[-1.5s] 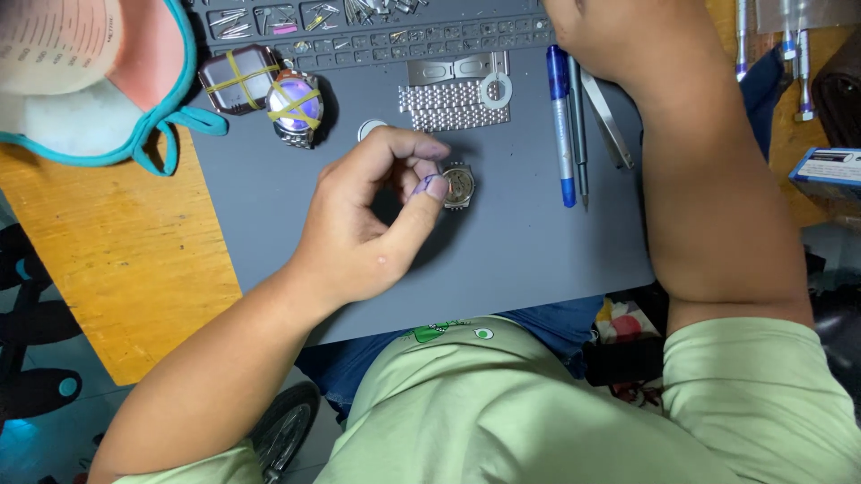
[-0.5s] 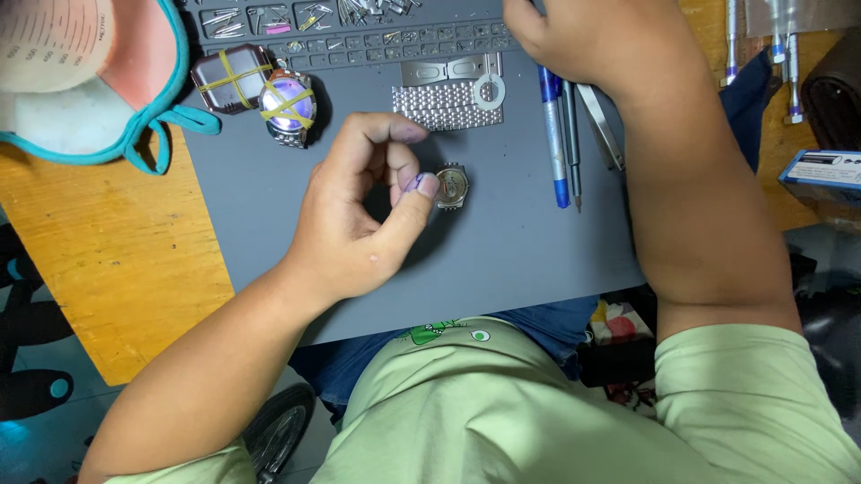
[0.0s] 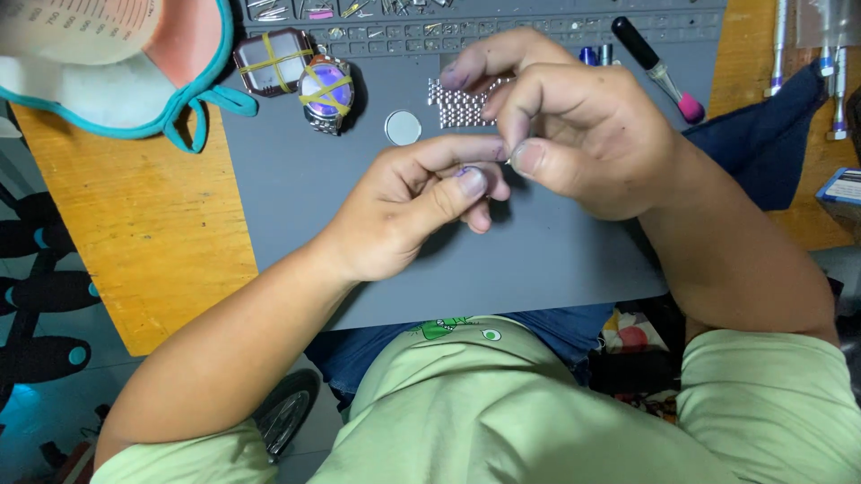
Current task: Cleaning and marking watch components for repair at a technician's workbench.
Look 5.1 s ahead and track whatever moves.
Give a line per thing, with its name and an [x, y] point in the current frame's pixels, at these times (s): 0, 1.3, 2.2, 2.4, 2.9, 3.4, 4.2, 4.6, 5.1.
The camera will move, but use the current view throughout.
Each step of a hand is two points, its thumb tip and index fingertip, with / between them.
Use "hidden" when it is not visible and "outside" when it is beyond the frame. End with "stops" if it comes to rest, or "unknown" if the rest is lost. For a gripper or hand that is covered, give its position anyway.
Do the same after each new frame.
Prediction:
pink-bristled brush with black handle: [657, 70] [587, 65] [574, 116] [610, 94] [574, 94] [548, 108] [590, 102] [572, 91] [581, 96]
tiny watch crown and stem: [509, 160] hidden hidden [478, 79] [486, 83] [488, 86] hidden hidden hidden
left hand: [471, 181]/[504, 153] [466, 97]/[472, 86] [465, 93]/[472, 86] [466, 91]/[471, 90] [460, 89]/[476, 82] [464, 92]/[477, 84] [472, 96]/[474, 73] [474, 104]/[490, 65] [480, 102]/[476, 36]
right hand: [524, 155]/[524, 155] [567, 75]/[584, 43] [527, 117]/[563, 87] [541, 111]/[604, 67] [535, 112]/[581, 68] [521, 112]/[547, 79] [531, 112]/[593, 70] [521, 92]/[575, 58] [528, 94]/[578, 67]

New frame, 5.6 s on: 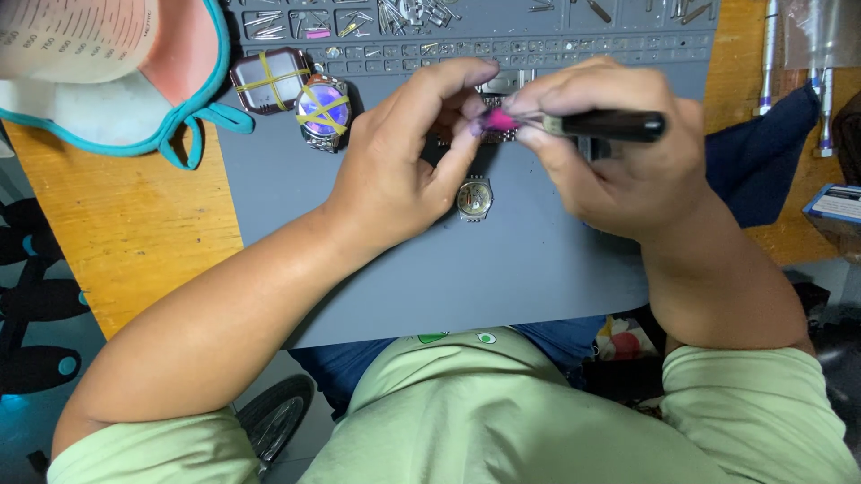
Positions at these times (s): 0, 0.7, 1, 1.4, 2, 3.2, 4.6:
pink-bristled brush with black handle: [572, 124] [556, 121] [564, 123] [617, 111] [602, 112] [626, 138] [589, 130]
tiny watch crown and stem: hidden [487, 107] [490, 98] [480, 98] hidden [507, 128] [487, 112]
left hand: [479, 125]/[484, 65] [473, 118]/[453, 39] [470, 117]/[418, 3] [466, 116]/[426, 9] [479, 136]/[434, 12] [489, 140]/[491, 137] [472, 127]/[469, 127]
right hand: [529, 121]/[561, 84] [517, 129]/[560, 93] [520, 137]/[575, 96] [549, 121]/[618, 86] [549, 130]/[600, 84] [518, 132]/[595, 132] [548, 134]/[553, 114]

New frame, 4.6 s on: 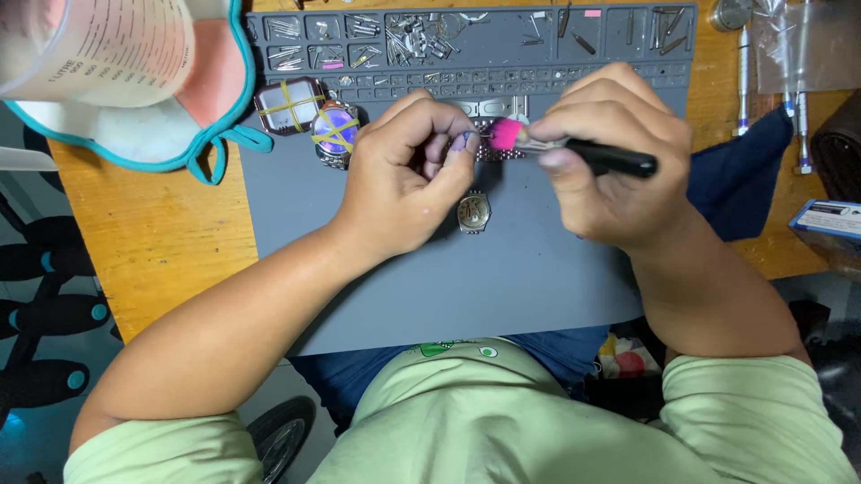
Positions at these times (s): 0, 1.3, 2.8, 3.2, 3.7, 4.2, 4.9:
pink-bristled brush with black handle: [570, 148] [573, 142] [588, 155] [548, 158] [565, 169] [588, 147] [602, 128]
tiny watch crown and stem: [482, 133] hidden hidden hidden hidden hidden [501, 145]
left hand: [468, 146]/[466, 146] [468, 148]/[472, 145] [458, 132]/[454, 126] [462, 134]/[467, 82] [473, 148]/[474, 58] [489, 173]/[484, 79] [482, 158]/[446, 44]
right hand: [535, 152]/[539, 135] [547, 146]/[539, 132] [565, 178]/[557, 133] [515, 163]/[526, 139] [533, 171]/[533, 147] [538, 148]/[542, 142] [575, 111]/[610, 118]

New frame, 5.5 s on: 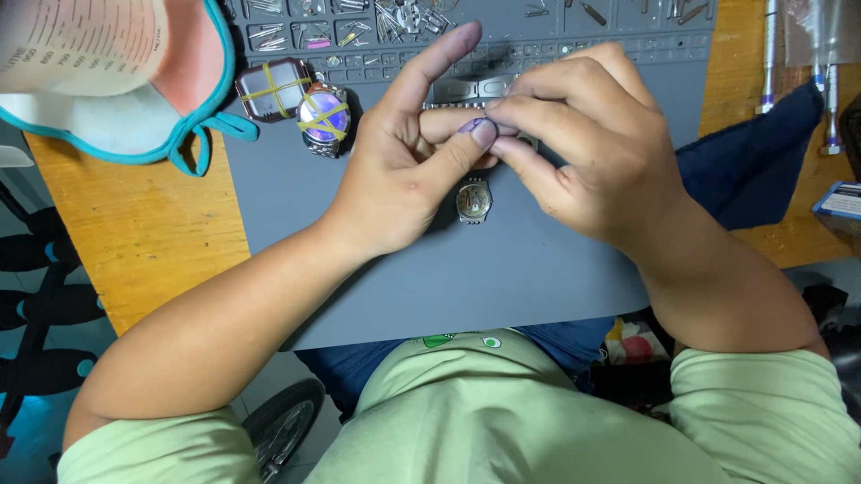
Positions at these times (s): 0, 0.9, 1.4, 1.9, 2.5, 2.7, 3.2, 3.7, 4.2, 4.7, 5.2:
silver watch case: [472, 200] [472, 200] [468, 202] [458, 140] [456, 133] [456, 131] [457, 131] [456, 129] [456, 139] [464, 139] [469, 141]
pink-bristled brush with black handle: [585, 95] [536, 83] stops
tiny watch crown and stem: [487, 117] [527, 107] [520, 122] [514, 127] [495, 132] [493, 132] [496, 131] [486, 130] [485, 136] [494, 139] [499, 141]
left hand: [484, 138]/[468, 34] [458, 207]/[452, 146] [463, 220]/[463, 164] [462, 189]/[458, 98] [460, 177]/[454, 91] [460, 175]/[454, 89] [460, 175]/[454, 89] [448, 162]/[450, 91] [441, 154]/[452, 97] [448, 152]/[458, 101] [452, 154]/[462, 104]
right hand: [490, 132]/[494, 112] [533, 101]/[536, 95] [531, 127]/[528, 114] [530, 132]/[525, 123] [511, 136]/[511, 131] [511, 136]/[512, 131] [511, 136]/[511, 131] [500, 139]/[500, 129] [500, 147]/[498, 134] [508, 146]/[508, 129] [510, 149]/[516, 135]

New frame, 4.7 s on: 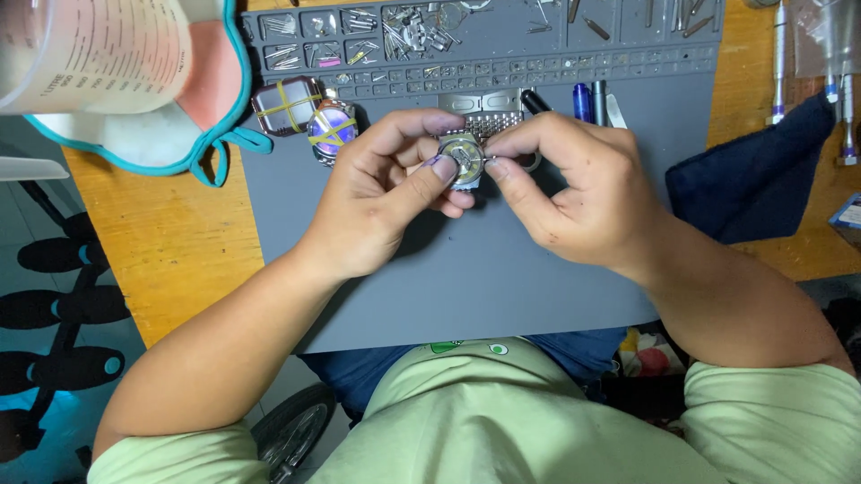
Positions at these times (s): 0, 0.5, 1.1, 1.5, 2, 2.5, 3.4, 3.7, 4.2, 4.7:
silver watch case: [460, 159] [465, 160] [463, 159] [460, 160] [441, 144] [440, 143] [444, 151] [445, 153] [453, 153] [474, 196]
left hand: [446, 170]/[455, 124] [450, 172]/[459, 125] [451, 176]/[459, 123] [446, 176]/[452, 138] [436, 165]/[429, 134] [432, 163]/[428, 139] [439, 174]/[431, 144] [442, 175]/[431, 146] [449, 176]/[443, 148] [467, 206]/[471, 189]
right hand: [501, 165]/[500, 149] [503, 168]/[507, 155] [499, 164]/[499, 149] [497, 163]/[501, 147] [486, 186]/[472, 128] [488, 195]/[468, 136] [488, 195]/[469, 142] [490, 197]/[471, 144] [516, 182]/[490, 148] [547, 121]/[545, 85]

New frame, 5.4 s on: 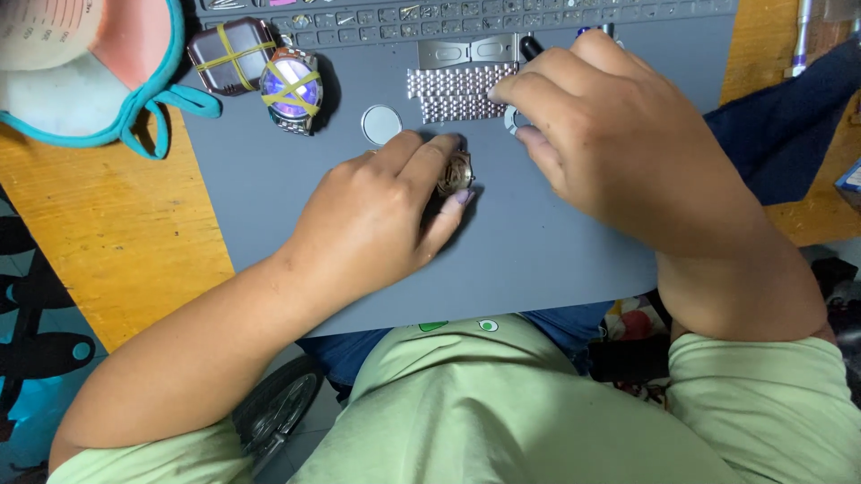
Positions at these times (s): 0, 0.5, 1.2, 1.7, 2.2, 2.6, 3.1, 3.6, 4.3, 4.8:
white plastic spacer ring: [517, 120] [529, 126] [500, 203] [466, 142] [568, 341] [549, 194] [534, 78] [523, 74] [526, 72] [566, 5]
navy blue cleaning cloth: [778, 137] [778, 137] [778, 137] [796, 114] [629, 265] [425, 106] [481, 136] [431, 110] [448, 161] [473, 129]
left hand: [450, 195]/[449, 132] [426, 140]/[436, 124] [468, 192]/[473, 170] [457, 129]/[493, 84] [534, 249]/[545, 212] [461, 144]/[448, 110] [406, 50]/[480, 52] [374, 129]/[371, 99] [354, 141]/[433, 65] [329, 71]/[468, 48]
right hand: [531, 130]/[500, 86] [535, 137]/[512, 92] [568, 128]/[604, 71] [712, 160]/[722, 141] [678, 237]/[704, 212] [488, 103]/[472, 108] [545, 61]/[538, 27] [544, 63]/[567, 38] [548, 75]/[560, 40] [588, 5]/outside

